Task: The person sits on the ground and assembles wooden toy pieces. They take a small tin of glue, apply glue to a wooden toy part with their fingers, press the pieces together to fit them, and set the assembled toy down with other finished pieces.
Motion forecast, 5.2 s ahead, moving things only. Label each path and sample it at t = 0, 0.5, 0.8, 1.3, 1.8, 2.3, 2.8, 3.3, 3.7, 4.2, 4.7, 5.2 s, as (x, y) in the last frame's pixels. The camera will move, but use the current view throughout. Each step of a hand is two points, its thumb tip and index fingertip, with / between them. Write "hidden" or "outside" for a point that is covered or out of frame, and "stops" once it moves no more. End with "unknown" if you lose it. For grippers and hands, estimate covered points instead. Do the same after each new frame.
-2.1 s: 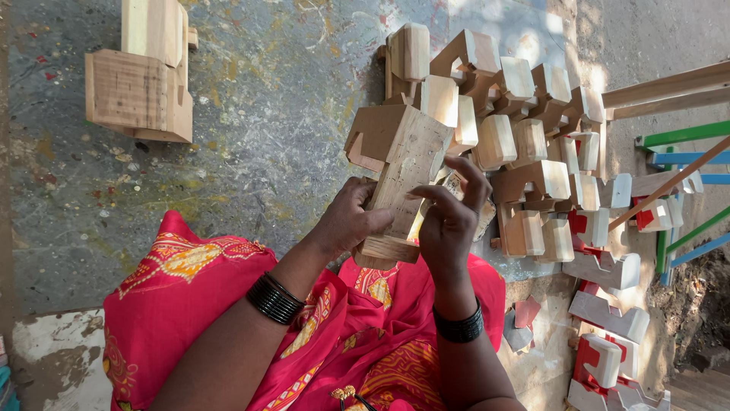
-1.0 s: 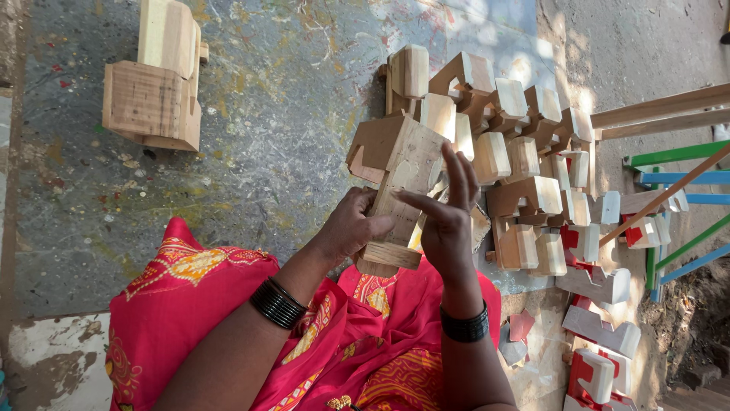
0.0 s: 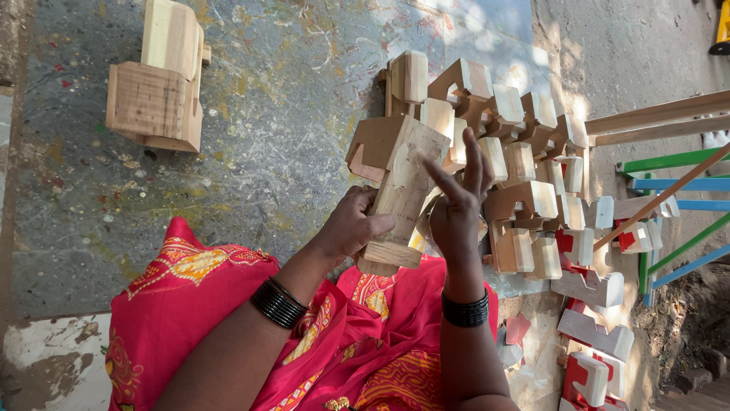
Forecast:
unpainted wooden toy train engine: (398, 186) (396, 186) (396, 186) (394, 184) (397, 185) (394, 186) (393, 186) (392, 183) (389, 181) (393, 186) (382, 186) (387, 191)
left hand: (389, 220)/(397, 208) (389, 222)/(402, 211) (389, 222)/(402, 208) (385, 220)/(401, 205) (387, 222)/(402, 209) (389, 222)/(402, 210) (388, 221)/(402, 206) (386, 217)/(401, 202) (384, 214)/(399, 199) (384, 218)/(398, 205) (372, 218)/(381, 202) (376, 224)/(387, 211)
right hand: (448, 202)/(419, 165) (434, 205)/(400, 192) (436, 203)/(406, 188) (440, 199)/(411, 188) (442, 187)/(410, 170) (423, 197)/(391, 189) (432, 196)/(395, 189) (460, 200)/(422, 154) (449, 198)/(415, 166) (486, 181)/(464, 142) (466, 235)/(450, 215) (472, 229)/(466, 210)

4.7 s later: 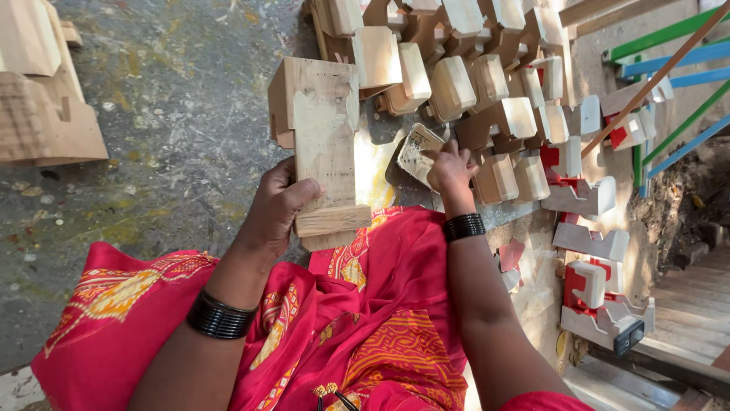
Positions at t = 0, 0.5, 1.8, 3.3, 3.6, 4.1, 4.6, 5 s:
unpainted wooden toy train engine: (321, 146) (328, 151) (347, 154) (318, 146) (326, 147) (347, 143) (349, 148) (352, 148)
left hand: (316, 187)/(326, 164) (322, 193)/(335, 173) (346, 194)/(353, 177) (324, 185)/(335, 173) (328, 188)/(337, 175) (351, 193)/(343, 164) (351, 195)/(350, 170) (357, 197)/(352, 168)
right hand: (442, 171)/(422, 152) (446, 163)/(436, 144) (422, 136)/(391, 103) (449, 172)/(432, 147) (444, 168)/(428, 150) (428, 149)/(425, 107) (415, 139)/(398, 93) (391, 150)/(370, 94)

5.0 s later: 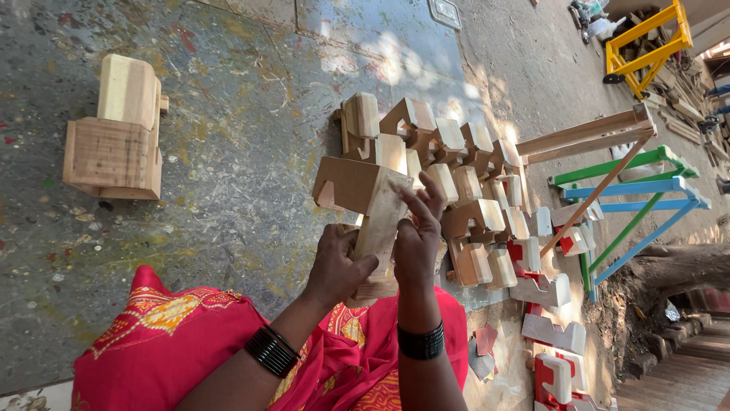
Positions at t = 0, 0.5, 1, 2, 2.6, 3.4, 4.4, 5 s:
unpainted wooden toy train engine: (372, 221) (369, 223) (367, 221) (367, 221) (366, 223) (368, 220) (364, 217) (350, 217)
left hand: (372, 261)/(368, 238) (369, 257)/(366, 240) (369, 253)/(362, 233) (367, 251)/(364, 235) (367, 252)/(364, 237) (367, 250)/(362, 236) (361, 246)/(366, 233) (344, 248)/(352, 232)
right hand: (405, 226)/(397, 183) (412, 230)/(414, 180) (406, 233)/(398, 179) (418, 224)/(398, 173) (403, 223)/(371, 170) (413, 207)/(381, 178) (438, 227)/(410, 206) (428, 258)/(417, 230)

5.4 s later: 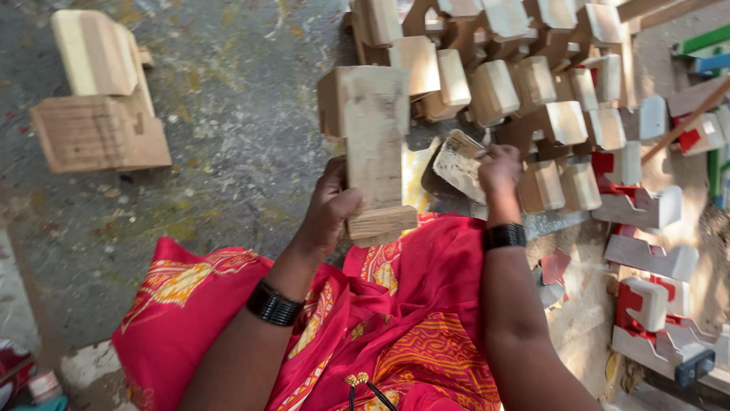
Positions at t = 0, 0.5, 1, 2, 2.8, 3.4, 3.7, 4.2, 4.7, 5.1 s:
unpainted wooden toy train engine: (370, 148) (391, 164) (387, 161) (380, 157) (382, 158) (369, 154) (371, 156) stops
left hand: (359, 195)/(366, 160) (371, 208)/(384, 177) (367, 204)/(388, 178) (364, 202)/(391, 178) (368, 201)/(389, 181) (359, 197)/(373, 173) (361, 198)/(375, 176) (366, 201)/(391, 185) (366, 197)/(390, 182) (364, 197)/(389, 177)
right hand: (485, 164)/(478, 150) (436, 202)/(406, 197) (435, 194)/(398, 199) (453, 191)/(418, 164) (460, 181)/(438, 167) (478, 176)/(461, 159) (485, 170)/(475, 150) (435, 189)/(408, 186) (458, 194)/(430, 191) (442, 191)/(412, 183)

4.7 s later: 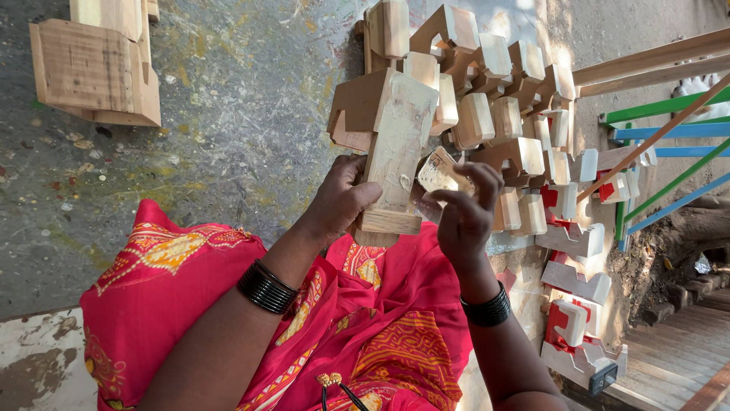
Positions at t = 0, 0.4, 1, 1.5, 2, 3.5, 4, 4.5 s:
unpainted wooden toy train engine: (388, 150) (390, 149) (392, 150) (396, 150) (390, 143) (392, 148) (399, 152) (383, 135)
left hand: (376, 189)/(398, 179) (375, 189)/(397, 174) (377, 188)/(400, 177) (378, 191)/(402, 174) (372, 185)/(395, 169) (375, 187)/(399, 174) (378, 192)/(399, 174) (364, 185)/(383, 156)
right hand: (454, 200)/(432, 193) (440, 196)/(416, 183) (431, 184)/(408, 178) (428, 176)/(411, 161) (441, 179)/(420, 172) (445, 176)/(415, 160) (430, 180)/(398, 176) (488, 186)/(473, 156)

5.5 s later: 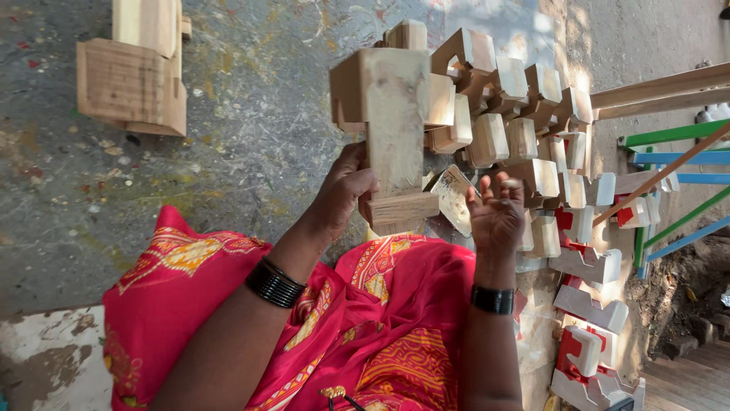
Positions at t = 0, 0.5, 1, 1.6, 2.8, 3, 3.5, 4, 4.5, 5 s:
unpainted wooden toy train engine: (388, 135) (388, 175) (366, 150) (324, 176) (314, 167) (309, 165) (313, 165) (316, 162) (311, 161) (322, 176)
left hand: (373, 179)/(386, 155) (371, 168)/(386, 162) (381, 179)/(322, 122) (217, 143)/(275, 102) (203, 131)/(263, 94) (205, 131)/(265, 95) (206, 129)/(263, 93) stops
right hand: (500, 196)/(512, 182) (409, 206)/(519, 199) (387, 132)/(544, 117) (384, 223)/(359, 174) (375, 216)/(321, 178) (360, 216)/(304, 192) (382, 193)/(340, 150) (371, 199)/(323, 166) (345, 225)/(310, 190) (500, 194)/(484, 163)

